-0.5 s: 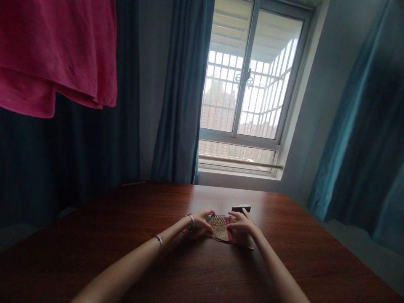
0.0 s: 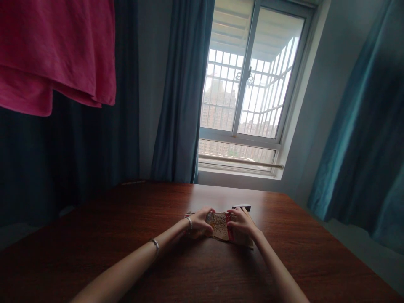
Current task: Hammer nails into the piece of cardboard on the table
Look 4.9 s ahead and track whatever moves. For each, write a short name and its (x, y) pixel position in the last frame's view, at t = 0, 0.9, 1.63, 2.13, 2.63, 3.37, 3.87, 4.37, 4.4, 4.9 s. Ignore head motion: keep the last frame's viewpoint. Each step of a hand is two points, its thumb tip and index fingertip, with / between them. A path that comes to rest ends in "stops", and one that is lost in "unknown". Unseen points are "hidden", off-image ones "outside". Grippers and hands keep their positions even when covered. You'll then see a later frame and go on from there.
printed cardboard piece: (220, 226) (219, 228) (218, 230) (217, 234) (221, 221) (294, 243) (290, 238) (274, 233) (271, 232) (215, 219)
wooden-handled hammer: (246, 212) (246, 212) (246, 212) (246, 212) (246, 212) (246, 212) (264, 238) (237, 222) (235, 221) (155, 212)
left hand: (211, 233)/(216, 215) (212, 230)/(215, 217) (210, 233)/(215, 217) (205, 232)/(212, 210) (189, 197)/(193, 194) (256, 229)/(249, 218) (269, 240)/(255, 216) unknown
right hand: (230, 225)/(227, 213) (228, 227)/(227, 217) (224, 232)/(224, 224) (223, 236)/(225, 228) (231, 224)/(232, 218) (297, 241)/(299, 242) (294, 254)/(308, 253) (276, 248)/(291, 241) (274, 247)/(288, 240) (222, 233)/(228, 223)

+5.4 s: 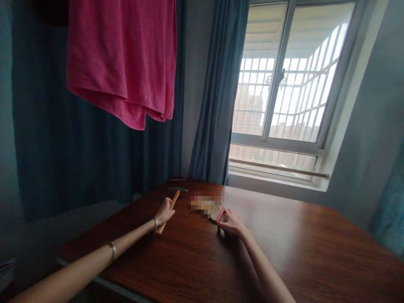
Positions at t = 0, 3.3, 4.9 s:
left hand: (172, 210)/(172, 203) (200, 225)/(197, 226) (208, 197)/(208, 195)
right hand: (219, 224)/(223, 212) (224, 267)/(223, 263) (213, 206)/(214, 211)

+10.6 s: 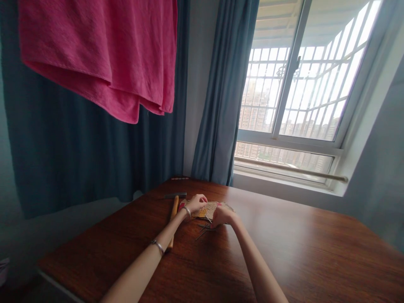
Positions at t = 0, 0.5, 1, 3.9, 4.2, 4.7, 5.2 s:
printed cardboard piece: (208, 210) (213, 212) (212, 210) (272, 260) stops
left hand: (210, 208)/(210, 206) (214, 210)/(215, 204) (212, 210)/(210, 205) (265, 228)/(261, 216) (266, 232)/(262, 222) unknown
right hand: (213, 229)/(214, 225) (223, 208)/(225, 203) (221, 214)/(225, 199) (273, 228)/(269, 219) (271, 230)/(268, 224) (271, 228)/(275, 216) (282, 224)/(279, 217)

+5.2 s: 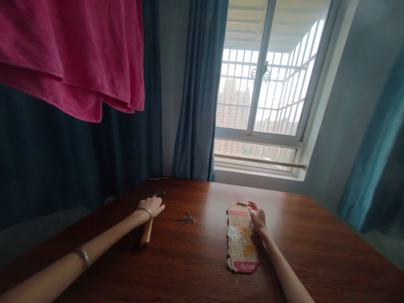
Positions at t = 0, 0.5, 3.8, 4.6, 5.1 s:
wooden-handled hammer: (149, 219) (150, 217) (241, 195) (268, 210) (269, 210)
small metal nail: hidden hidden (224, 171) (235, 203) (232, 203)
left hand: (166, 205)/(160, 207) (158, 209)/(150, 209) (224, 175)/(224, 175) (234, 205)/(234, 204) (233, 204)/(233, 203)
right hand: (250, 207)/(249, 202) (250, 210)/(247, 205) (239, 207)/(241, 207) (265, 216)/(271, 222) (266, 220)/(267, 217)

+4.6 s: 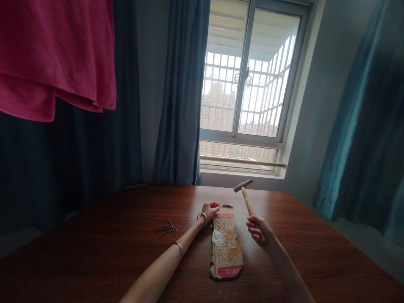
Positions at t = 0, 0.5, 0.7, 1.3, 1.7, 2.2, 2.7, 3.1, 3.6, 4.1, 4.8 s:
wooden-handled hammer: (251, 210) (252, 211) (252, 211) (249, 211) (241, 214) (240, 217) (239, 217) stops
right hand: (248, 218)/(254, 222) (249, 222)/(250, 218) (249, 220)/(249, 218) (247, 221)/(247, 218) (244, 215)/(239, 221) (243, 219)/(238, 221) (241, 218)/(237, 222) (241, 218)/(237, 222) (241, 219)/(236, 223) (241, 220)/(236, 224) (240, 220)/(236, 213)

